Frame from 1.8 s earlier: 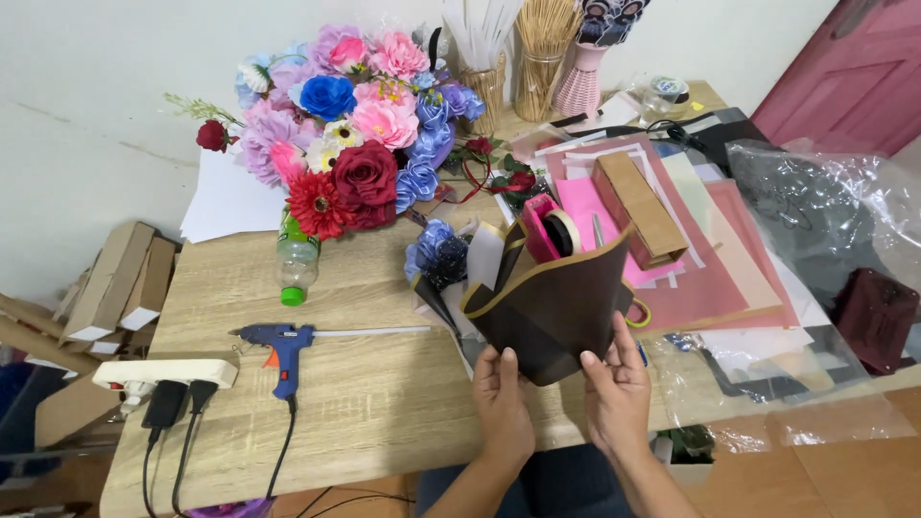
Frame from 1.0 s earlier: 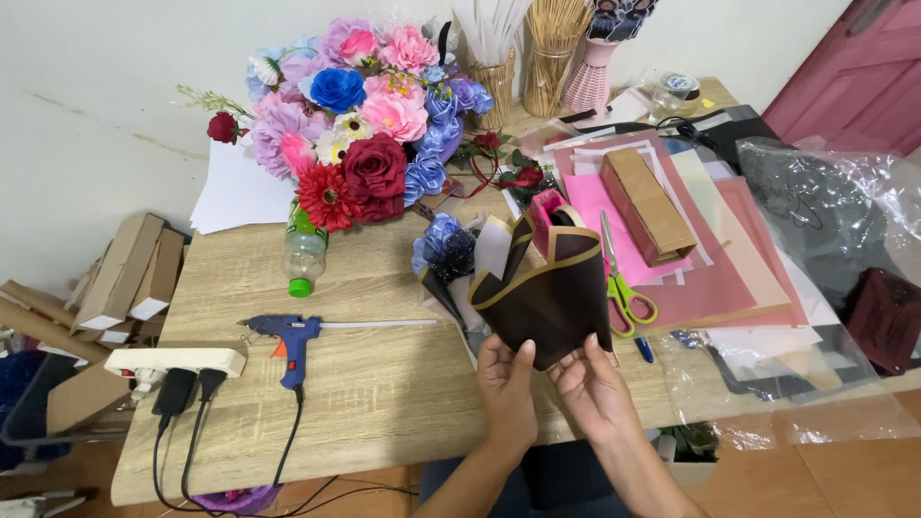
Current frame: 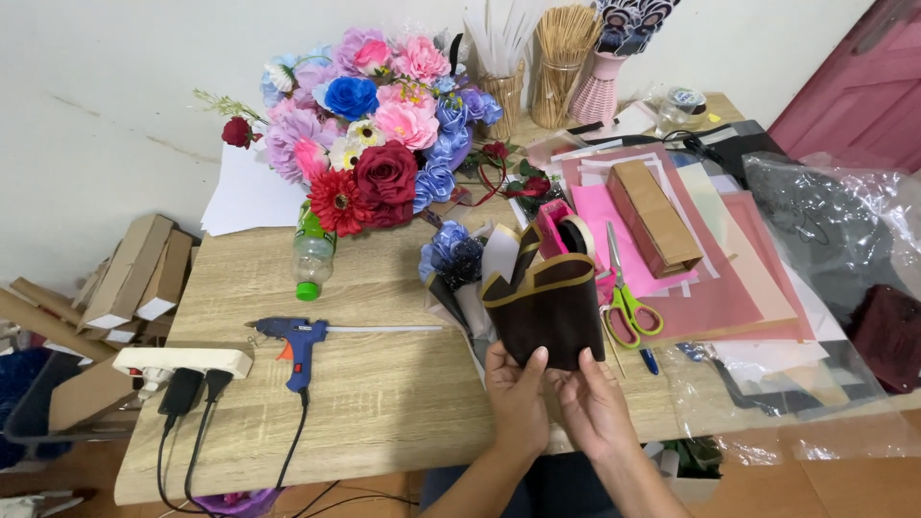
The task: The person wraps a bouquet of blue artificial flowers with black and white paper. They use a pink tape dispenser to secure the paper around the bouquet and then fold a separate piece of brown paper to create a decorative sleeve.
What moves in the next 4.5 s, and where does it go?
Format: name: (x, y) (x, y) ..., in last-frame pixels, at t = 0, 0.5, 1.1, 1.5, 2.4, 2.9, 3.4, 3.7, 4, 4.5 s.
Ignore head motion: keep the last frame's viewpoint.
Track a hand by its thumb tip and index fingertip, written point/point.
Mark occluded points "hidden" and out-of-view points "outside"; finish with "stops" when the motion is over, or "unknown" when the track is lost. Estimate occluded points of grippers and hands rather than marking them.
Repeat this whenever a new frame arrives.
dark brown paper sheet with gold edge: (550, 314) (551, 313) (562, 311) (575, 324) (570, 302) (556, 305) (537, 328) (514, 333) (505, 332) (534, 417)
left hand: (541, 351)/(524, 348) (541, 348)/(522, 348) (552, 353)/(533, 355) (555, 354)/(543, 332) (553, 343)/(532, 334) (540, 339)/(519, 342) (534, 360)/(507, 336) (509, 365)/(486, 359) (504, 359)/(479, 352) (517, 444)/(498, 431)
right hand: (583, 349)/(565, 341) (567, 350)/(563, 328) (565, 361)/(572, 330) (572, 357)/(580, 337) (573, 345)/(577, 343) (566, 341)/(574, 360) (543, 371)/(542, 351) (545, 375)/(555, 346) (531, 373)/(544, 344) (538, 446)/(538, 422)

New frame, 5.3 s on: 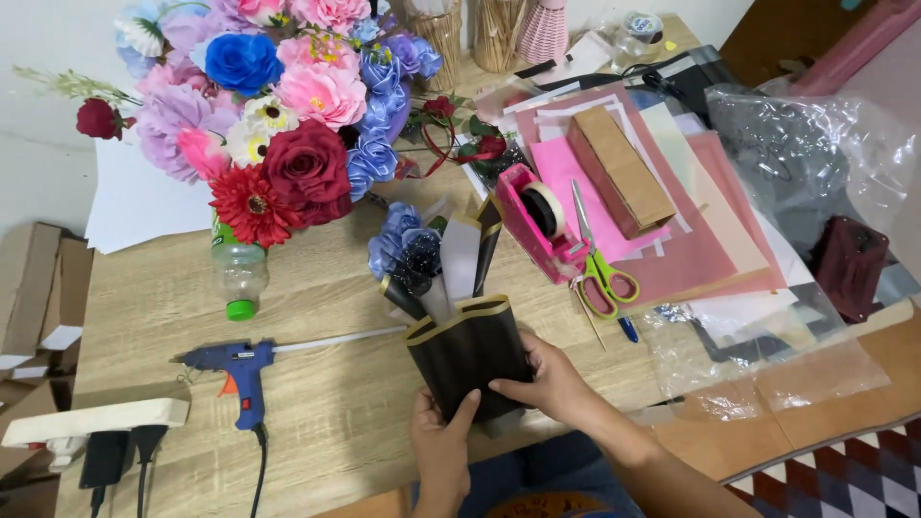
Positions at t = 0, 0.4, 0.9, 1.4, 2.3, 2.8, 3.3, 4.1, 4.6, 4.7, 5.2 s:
left hand: (472, 387)/(454, 382) (473, 383)/(455, 369) (470, 383)/(455, 380) (461, 384)/(448, 372) (465, 382)/(448, 374) (463, 383)/(450, 374) (464, 384)/(445, 363) (461, 384)/(441, 366) (458, 383)/(437, 363) (458, 382)/(439, 362) (468, 377)/(438, 353)
right hand: (491, 382)/(487, 329) (491, 376)/(489, 325) (489, 374)/(492, 343) (491, 379)/(487, 335) (502, 366)/(496, 331) (505, 369)/(499, 328) (505, 368)/(499, 326) (506, 363)/(502, 318) (504, 366)/(499, 322) (503, 366)/(499, 322) (497, 372)/(491, 317)

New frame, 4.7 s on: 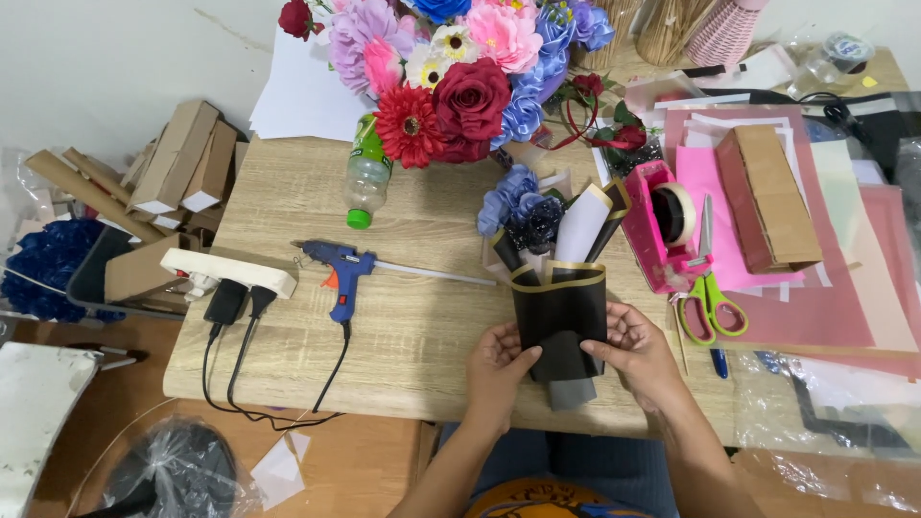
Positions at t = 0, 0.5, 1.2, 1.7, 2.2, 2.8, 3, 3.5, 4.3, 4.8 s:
dark brown paper sheet with gold edge: (558, 321) (564, 320) (605, 326) (622, 328) (587, 344) (575, 333) stops
wrapped bouquet of blue roses: (550, 235) (556, 236) (636, 229) (647, 227) (602, 256) (581, 253) (578, 250) stops
left hand: (537, 347)/(522, 323) (549, 345)/(522, 315) (560, 334)/(567, 314) (572, 331)/(577, 315) (540, 354)/(543, 337) (537, 347)/(536, 338) (536, 346)/(536, 340) (537, 347)/(531, 338) (534, 341)/(530, 333) (545, 346)/(536, 332)
right hand: (585, 348)/(592, 306) (578, 351)/(587, 299) (609, 355)/(618, 323) (622, 355)/(639, 326) (584, 373)/(583, 342) (582, 362)/(583, 326) (592, 355)/(583, 328) (598, 341)/(598, 347) (598, 340)/(599, 344) (593, 347)/(608, 327)

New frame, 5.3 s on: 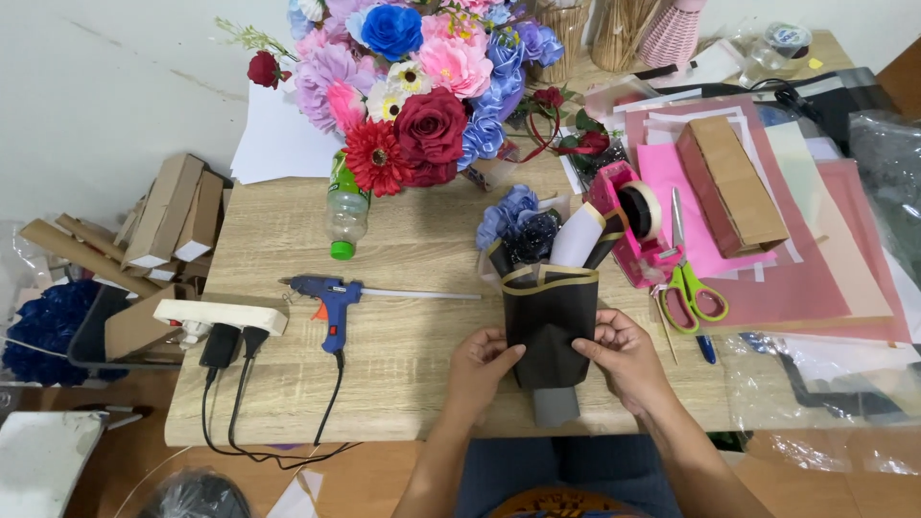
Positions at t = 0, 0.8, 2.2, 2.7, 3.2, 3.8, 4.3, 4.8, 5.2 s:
wrapped bouquet of blue roses: (545, 249) (538, 250) (538, 247) (544, 244) (568, 237) (598, 230) (557, 257) stops
left hand: (525, 347)/(518, 333) (514, 345)/(509, 336) (510, 346)/(514, 340) (525, 341)/(518, 335) (530, 349)/(526, 340) (533, 346)/(531, 318) (518, 357)/(508, 332) (518, 350)/(504, 325) (557, 352)/(513, 325)
right hand: (571, 345)/(582, 318) (562, 343)/(573, 319) (571, 333)/(571, 322) (563, 331)/(563, 312) (581, 337)/(574, 316) (593, 334)/(598, 328) (566, 347)/(576, 346) (565, 343)/(576, 349) (563, 341)/(567, 345)

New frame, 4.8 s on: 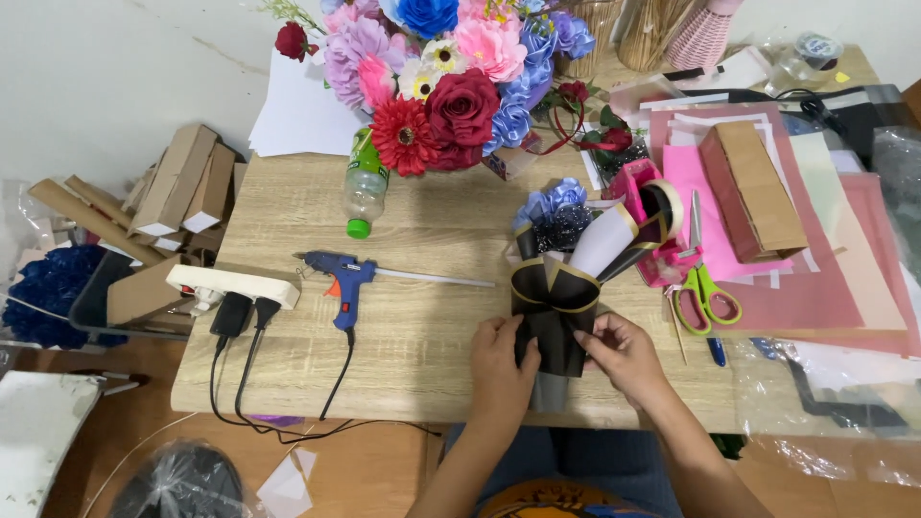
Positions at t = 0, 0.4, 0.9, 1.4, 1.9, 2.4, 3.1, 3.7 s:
dark brown paper sheet with gold edge: (553, 312) (549, 309) (549, 306) (540, 327) (541, 328) (554, 314) (561, 319) (568, 318)
wrapped bouquet of blue roses: (576, 246) (578, 245) (583, 244) (591, 249) (646, 250) (652, 250) (652, 251) (568, 242)
left hand: (533, 339)/(520, 313) (573, 343)/(530, 314) (574, 332)/(533, 315) (572, 346)/(544, 318) (580, 345)/(550, 318) (614, 376)/(534, 294) (584, 358)/(560, 293) (597, 372)/(544, 306)
right hand: (579, 336)/(590, 342) (577, 334)/(581, 338) (609, 307)/(594, 308) (585, 327)/(591, 310) (586, 331)/(607, 364) (590, 329)/(611, 363) (592, 332)/(618, 365) (602, 313)/(609, 282)

